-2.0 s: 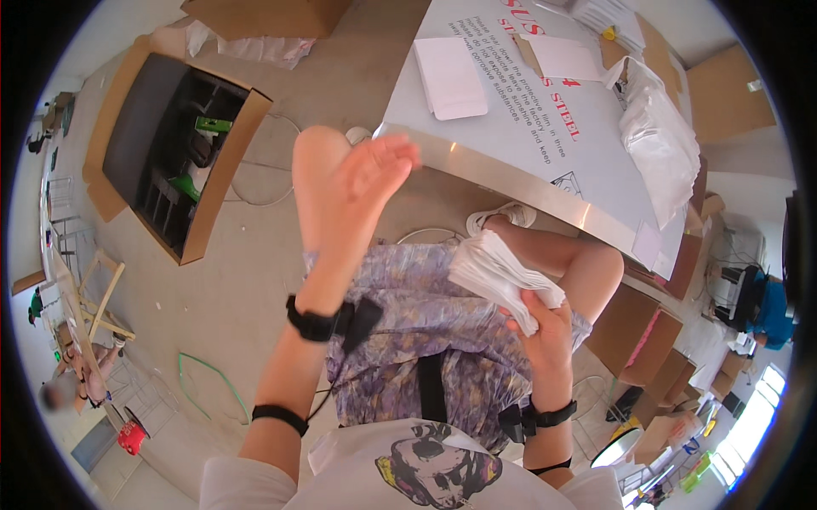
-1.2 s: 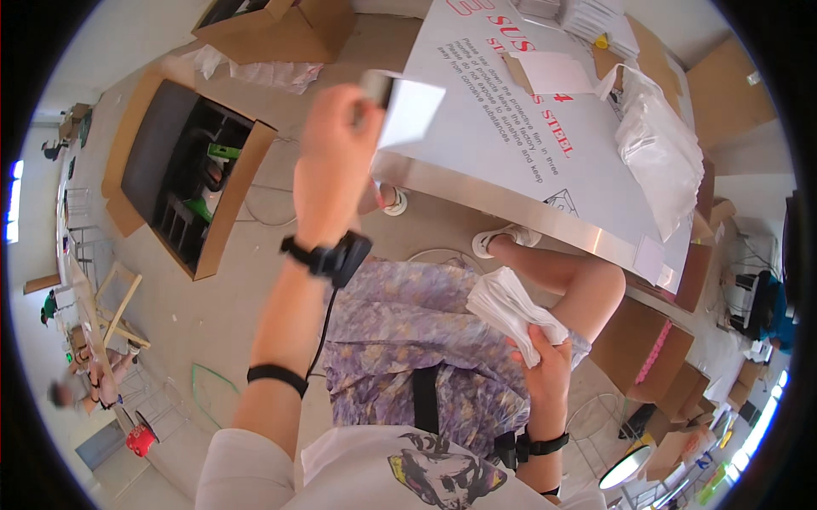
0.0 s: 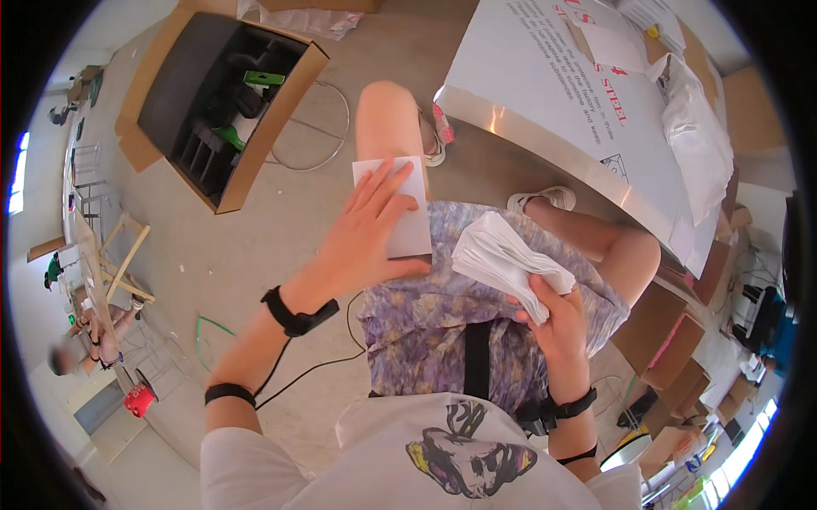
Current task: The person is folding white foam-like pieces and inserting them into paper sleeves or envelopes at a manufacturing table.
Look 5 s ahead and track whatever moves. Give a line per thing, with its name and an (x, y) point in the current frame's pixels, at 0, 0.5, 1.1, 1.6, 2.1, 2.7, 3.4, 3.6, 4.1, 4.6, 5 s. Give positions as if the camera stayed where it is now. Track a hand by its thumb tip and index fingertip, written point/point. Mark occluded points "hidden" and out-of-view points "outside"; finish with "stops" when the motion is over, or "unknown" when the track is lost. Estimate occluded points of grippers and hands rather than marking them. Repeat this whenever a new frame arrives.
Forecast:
white paper sleeve box: (393, 210) (389, 225) (413, 281) (416, 250) (375, 204) (398, 260) (443, 320) (455, 323) stops
stack of white foam-like sheets: (508, 260) (520, 267) (518, 269) (528, 276) (535, 275) (522, 274) (532, 345) (532, 344) (537, 335) stops
left hand: (407, 263)/(413, 197) (355, 230)/(416, 198) (409, 331)/(398, 234) (413, 292)/(393, 209) (370, 232)/(348, 160) (387, 305)/(379, 220) (436, 361)/(454, 284) (445, 358)/(464, 287) (448, 346)/(474, 282) (444, 354)/(487, 328) (446, 356)/(483, 334)
right hand: (536, 277)/(524, 260) (545, 281)/(532, 264) (546, 283)/(532, 265) (553, 291)/(539, 277) (561, 289)/(550, 278) (549, 286)/(538, 270) (569, 351)/(561, 322) (559, 357)/(550, 330) (555, 345)/(551, 327) (569, 353)/(554, 317) (564, 353)/(548, 318)

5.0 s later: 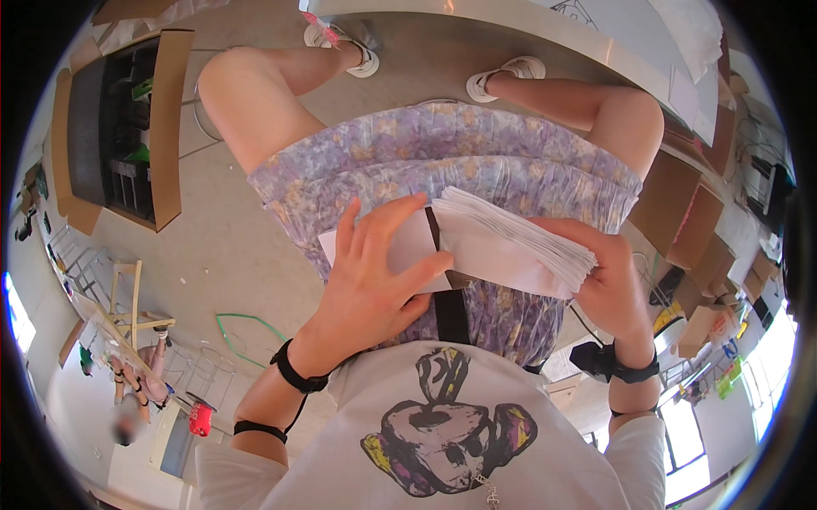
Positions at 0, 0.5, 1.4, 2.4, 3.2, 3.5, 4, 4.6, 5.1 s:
white paper sleeve box: (396, 252) (396, 255) (392, 257) (391, 251) (383, 246) (380, 247) (382, 246) (378, 243) (377, 239)
stack of white foam-like sheets: (511, 244) (503, 258) (496, 252) (475, 230) (461, 227) (455, 221) (446, 215) (433, 201) (423, 195)
left hand: (413, 293)/(445, 261) (414, 292)/(450, 255) (412, 293)/(444, 238) (413, 288)/(458, 256) (418, 288)/(441, 236) (419, 287)/(434, 233) (422, 285)/(432, 227) (421, 279)/(425, 218) (420, 275)/(425, 213)
right hand: (562, 264)/(528, 222) (548, 275)/(515, 238) (538, 253)/(520, 225) (501, 246)/(500, 209) (477, 238)/(491, 219) (485, 226)/(488, 203) (469, 223)/(475, 198) (454, 214)/(457, 196) (444, 210)/(444, 193)

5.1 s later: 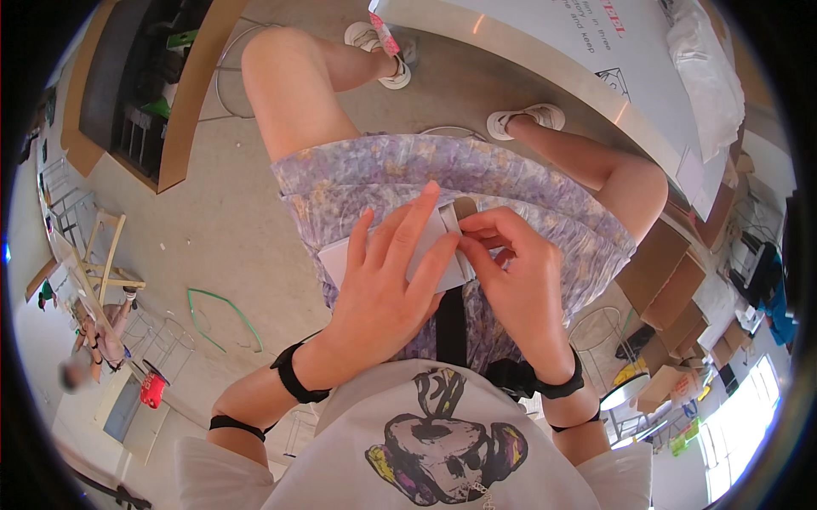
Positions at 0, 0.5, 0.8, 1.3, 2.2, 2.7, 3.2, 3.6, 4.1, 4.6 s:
white paper sleeve box: (396, 255) (395, 254) (397, 254) (398, 250) (492, 124) (538, 13) (544, 16) (552, 18) (549, 17) (547, 40)
stack of white foam-like sheets: (449, 223) (440, 223) (445, 221) (442, 216) (493, 118) (539, 7) (545, 11) (553, 16) (550, 14) (546, 33)
left hand: (427, 296)/(450, 240) (426, 295)/(448, 236) (429, 296)/(442, 236) (427, 289)/(440, 232) (519, 176)/(402, 38) (518, 2)/outside outside outside/(513, 1) outside (512, 19)/(503, 17)
right hand: (466, 241)/(470, 225) (459, 240)/(460, 226) (462, 239)/(463, 222) (460, 230)/(464, 211) (503, 182)/(518, 122) (573, 13)/(549, 5) (580, 15)/(558, 12) (600, 19)/(564, 13) (598, 25)/(565, 14) (592, 48)/(552, 40)

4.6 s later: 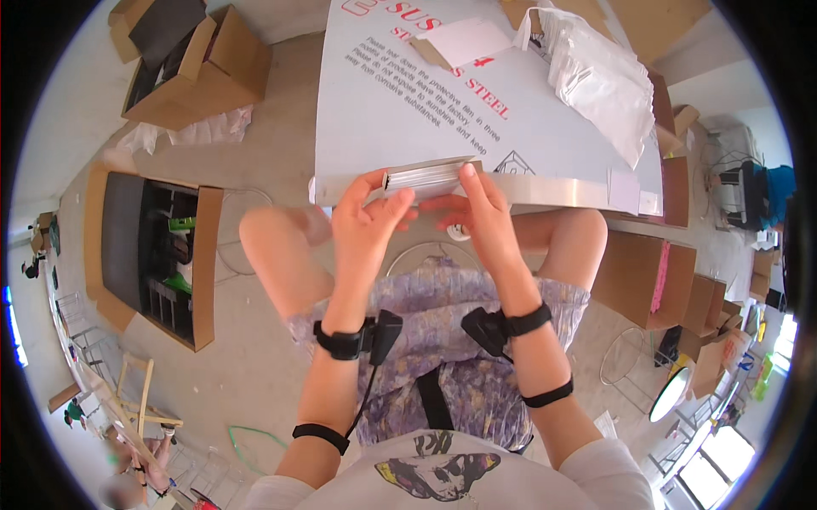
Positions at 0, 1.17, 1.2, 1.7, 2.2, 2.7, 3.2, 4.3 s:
white paper sleeve box: (429, 182) (412, 395) (412, 394) (418, 394) (417, 394) (418, 395) (411, 394) (421, 394)
stack of white foam-like sheets: (426, 176) (412, 386) (413, 386) (420, 388) (420, 388) hidden hidden hidden
left hand: (394, 186)/(393, 178) (381, 398)/(374, 388) (381, 398)/(375, 388) (388, 403)/(391, 388) (386, 399)/(398, 387) (391, 399)/(394, 388) (388, 401)/(386, 384) (403, 403)/(403, 397)
right hand: (462, 169)/(438, 172) (445, 395)/(446, 373) (446, 395)/(447, 372) (450, 397)/(447, 375) (448, 391)/(444, 380) (449, 391)/(446, 379) (442, 391)/(433, 373) (426, 387)/(420, 370)

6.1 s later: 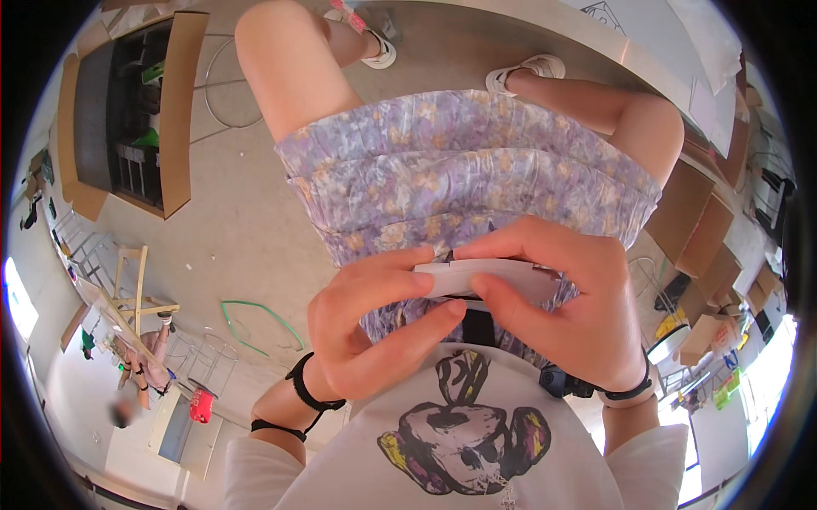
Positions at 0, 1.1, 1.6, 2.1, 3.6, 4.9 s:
white paper sleeve box: (479, 280) (467, 292) (466, 291) (463, 293) (458, 294) (464, 285)
left hand: (442, 303)/(451, 302) (402, 295)/(428, 268) (402, 294)/(428, 264) (400, 291)/(428, 263) (409, 290)/(432, 270) (431, 308)/(443, 256)
right hand: (493, 282)/(476, 256) (485, 299)/(467, 272) (475, 296)/(461, 267) (474, 308)/(466, 271) (487, 318)/(467, 255) (527, 293)/(494, 255)

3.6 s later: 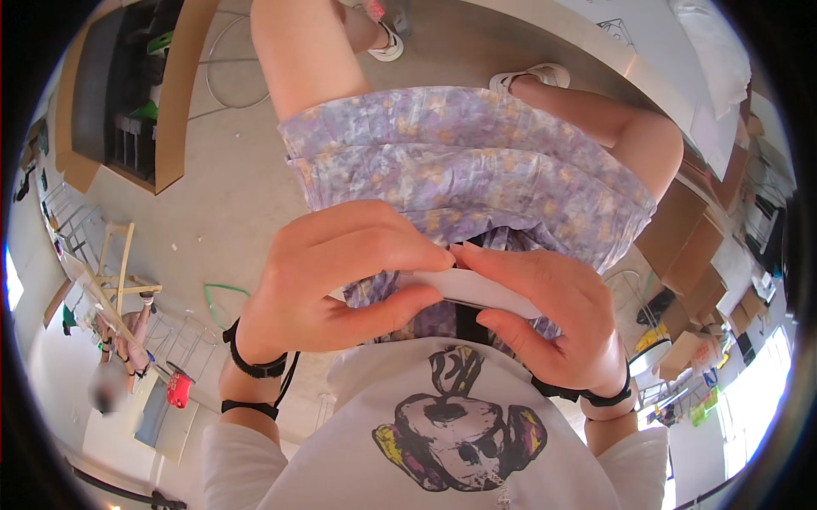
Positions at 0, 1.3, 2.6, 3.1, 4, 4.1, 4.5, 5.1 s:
white paper sleeve box: (462, 288) (468, 279) (479, 276) (485, 277) (491, 274) (493, 274) (489, 273) (488, 280)
left hand: (410, 282)/(438, 262) (431, 302)/(449, 249) (475, 303)/(503, 301) (490, 302)/(509, 294) (499, 302)/(514, 290) (501, 303)/(517, 291) (458, 291)/(468, 252) (422, 281)/(462, 251)
right hand: (487, 315)/(476, 249) (528, 292)/(501, 252) (537, 294)/(515, 264) (544, 291)/(526, 263) (549, 293)/(539, 273) (550, 292)/(542, 271) (561, 286)/(543, 260) (559, 294)/(538, 269)

